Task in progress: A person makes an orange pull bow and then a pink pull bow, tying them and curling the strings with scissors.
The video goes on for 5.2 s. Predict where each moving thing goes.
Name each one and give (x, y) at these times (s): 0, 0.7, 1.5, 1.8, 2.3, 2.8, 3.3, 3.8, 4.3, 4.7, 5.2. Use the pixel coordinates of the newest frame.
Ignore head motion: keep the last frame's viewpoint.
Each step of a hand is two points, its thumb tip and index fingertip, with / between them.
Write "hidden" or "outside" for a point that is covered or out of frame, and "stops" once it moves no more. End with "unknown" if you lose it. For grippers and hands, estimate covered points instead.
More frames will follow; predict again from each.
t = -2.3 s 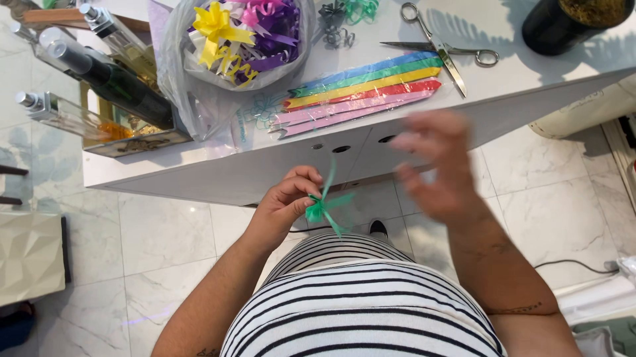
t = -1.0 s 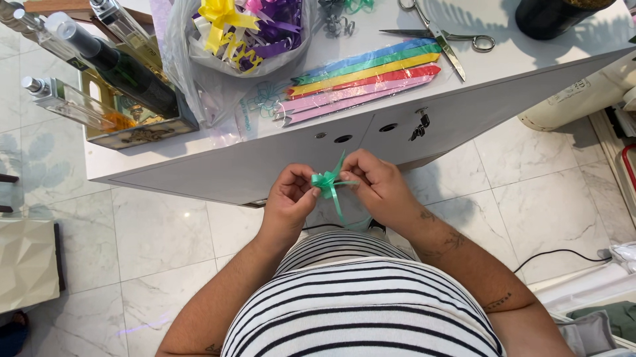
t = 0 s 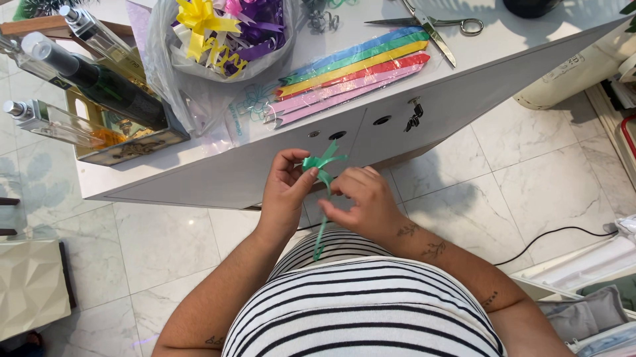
green pull bow: (319, 164) (301, 163) (327, 111) (328, 99) (326, 104) (315, 99) (311, 93) (338, 100) (343, 109) (347, 116) (346, 116)
metal scissors: (424, 22) (424, 22) (423, 5) outside outside outside outside (417, 76) (392, 83) (386, 90) (382, 91)
pack of colorful flat ribbons: (350, 76) (350, 76) (350, 76) (350, 76) (367, 54) (391, 60) (374, 66) stops
left hand: (317, 169)/(307, 154) (296, 165)/(288, 147) (326, 109)/(323, 104) (325, 100)/(320, 92) (321, 102)/(314, 103) (309, 95)/(303, 100) (306, 89)/(300, 93) (333, 94)/(325, 92) (342, 110)/(332, 107) (345, 117)/(338, 113) (345, 118)/(338, 115)
right hand: (320, 201)/(330, 195) (378, 172)/(378, 164) (428, 27)/(436, 15) outside outside outside outside (398, 110)/(394, 87) (353, 125)/(367, 84) (353, 127)/(366, 88) (354, 134)/(364, 85)

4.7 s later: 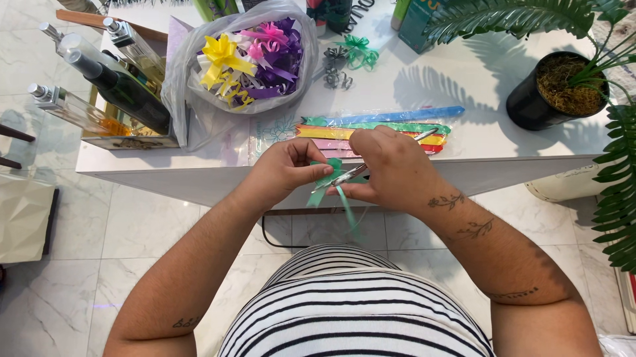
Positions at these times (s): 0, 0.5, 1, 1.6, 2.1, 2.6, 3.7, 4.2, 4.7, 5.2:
green pull bow: (332, 172) (331, 172) (329, 168) (325, 161) (276, 81) (310, 137) (319, 158) (312, 159) (307, 157) (297, 147)
metal scissors: (364, 167) (361, 166) (359, 160) (353, 161) (397, 219) (439, 128) (419, 173) (474, 171) (356, 164) (387, 195)
left hand: (331, 171)/(327, 165) (330, 173)/(326, 167) (327, 169)/(324, 164) (322, 153)/(319, 149) (268, 75)/(263, 77) (298, 133)/(302, 125) (315, 157)/(310, 143) (307, 157)/(301, 149) (315, 158)/(311, 149) (295, 148)/(293, 142)
right hand: (333, 184)/(356, 153) (333, 190)/(354, 150) (328, 184)/(352, 141) (327, 179)/(350, 149) (378, 252)/(386, 216) (412, 144)/(433, 127) (385, 197)/(376, 161) (458, 205)/(424, 161) (329, 158)/(334, 155) (362, 222)/(367, 220)

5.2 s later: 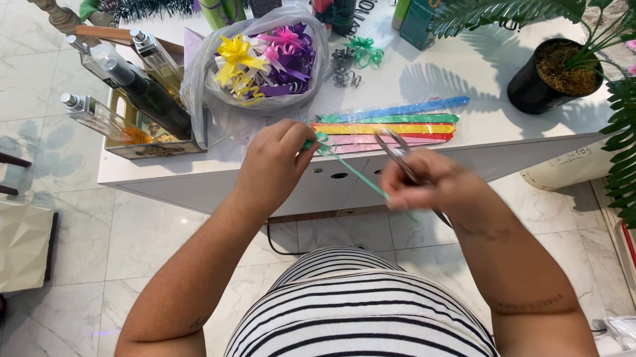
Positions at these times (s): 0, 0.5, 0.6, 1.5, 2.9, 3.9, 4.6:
green pull bow: (318, 142) (331, 167) (334, 170) (346, 170) (327, 141) (324, 130) (327, 127)
metal scissors: (412, 177) (461, 143) (434, 148) (374, 154) (399, 142) (374, 139) (416, 184)
left hand: (313, 144)/(311, 138) (329, 164)/(326, 156) (331, 169)/(330, 160) (344, 167)/(344, 155) (323, 141)/(318, 129) (320, 131)/(312, 130) (322, 120)/(318, 116)
right hand: (387, 207)/(391, 205) (456, 155)/(439, 136) (428, 150)/(422, 135) (355, 169)/(370, 151) (358, 161)/(391, 138) (332, 170)/(369, 137) (386, 209)/(406, 183)

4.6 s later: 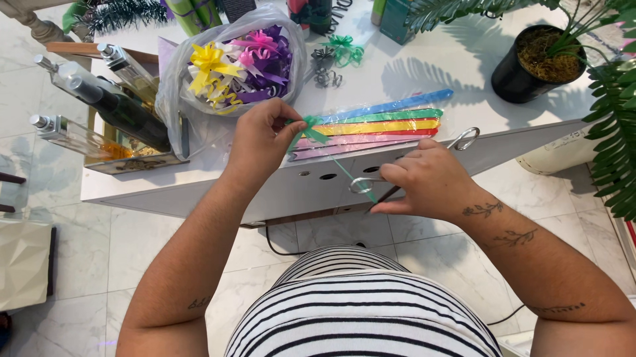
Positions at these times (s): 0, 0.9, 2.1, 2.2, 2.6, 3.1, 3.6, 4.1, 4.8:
green pull bow: (309, 130) (303, 129) (319, 122) (323, 127) (292, 118) (317, 126) (300, 125) (329, 136) (325, 136)
metal scissors: (402, 182) (397, 83) stops
left hand: (303, 124)/(298, 120) (299, 133)/(289, 122) (314, 131)/(301, 126) (321, 133)/(309, 130) (291, 117)/(279, 118) (314, 130)/(301, 129) (294, 129)/(282, 131) (321, 141)/(319, 139) (319, 140)/(316, 141)
right hand: (374, 210)/(393, 182) (386, 95)/(378, 74) (341, 141)/(332, 119) (333, 136)/(325, 117) (339, 212)/(342, 208) (365, 154)/(357, 138) (362, 206)/(360, 204) (367, 125)/(361, 132) (334, 150)/(330, 146)

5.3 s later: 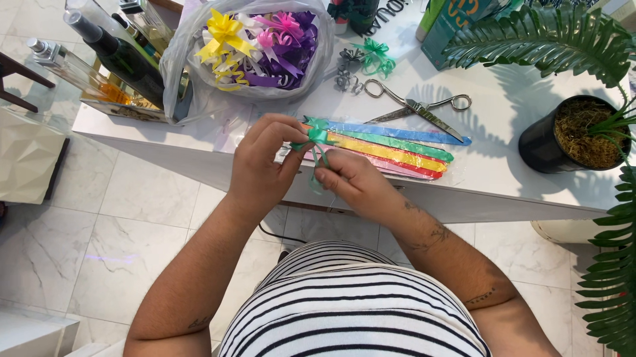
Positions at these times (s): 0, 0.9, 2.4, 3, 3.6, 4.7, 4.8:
green pull bow: (316, 137) (283, 148) (203, 136) (218, 143) (229, 155) (226, 147) (220, 137)
left hand: (307, 139)/(303, 141) (264, 154)/(252, 156) (196, 135)/(181, 130) (203, 144)/(191, 139) (221, 156)/(209, 147) (215, 152)/(201, 147) (205, 142)/(191, 138)
right hand: (318, 170)/(318, 182) (311, 231)/(314, 232) (306, 210)/(305, 212) (241, 203)/(240, 196) (299, 209)/(294, 200) (275, 193)/(284, 202) (292, 199)/(306, 216)

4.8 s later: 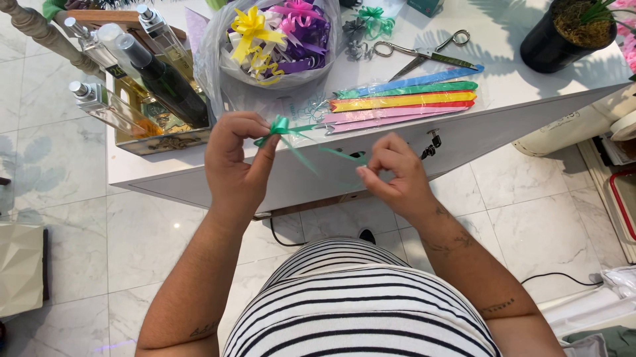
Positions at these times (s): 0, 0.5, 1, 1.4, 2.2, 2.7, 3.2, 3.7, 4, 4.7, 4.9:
green pull bow: (280, 129) (293, 126) (321, 104) (321, 95) (367, 74) (375, 53) (356, 41) (343, 57) (328, 74) (301, 120) (303, 122)
metal scissors: (425, 54) (425, 54) (417, 59) (440, 42) (463, 49) (451, 45) (461, 33) (438, 64) (437, 73) (406, 106) (382, 106)
left hand: (276, 133)/(264, 133) (284, 127)/(275, 127) (314, 108)/(306, 102) (313, 99)/(303, 92) (363, 75)/(355, 66) (379, 33)/(366, 44) (360, 22)/(343, 34) (327, 63)/(331, 49) (312, 79)/(311, 68) (286, 115)/(287, 110) (288, 119)/(289, 116)
right hand: (358, 169)/(373, 180) (418, 128)/(427, 132) (422, 68)/(421, 60) (447, 51)/(448, 43) (461, 59)/(454, 41) (451, 45)/(439, 40) (457, 39)/(455, 35) (426, 73)/(426, 70) (414, 100)/(421, 78) (362, 132)/(405, 103) (345, 134)/(384, 103)

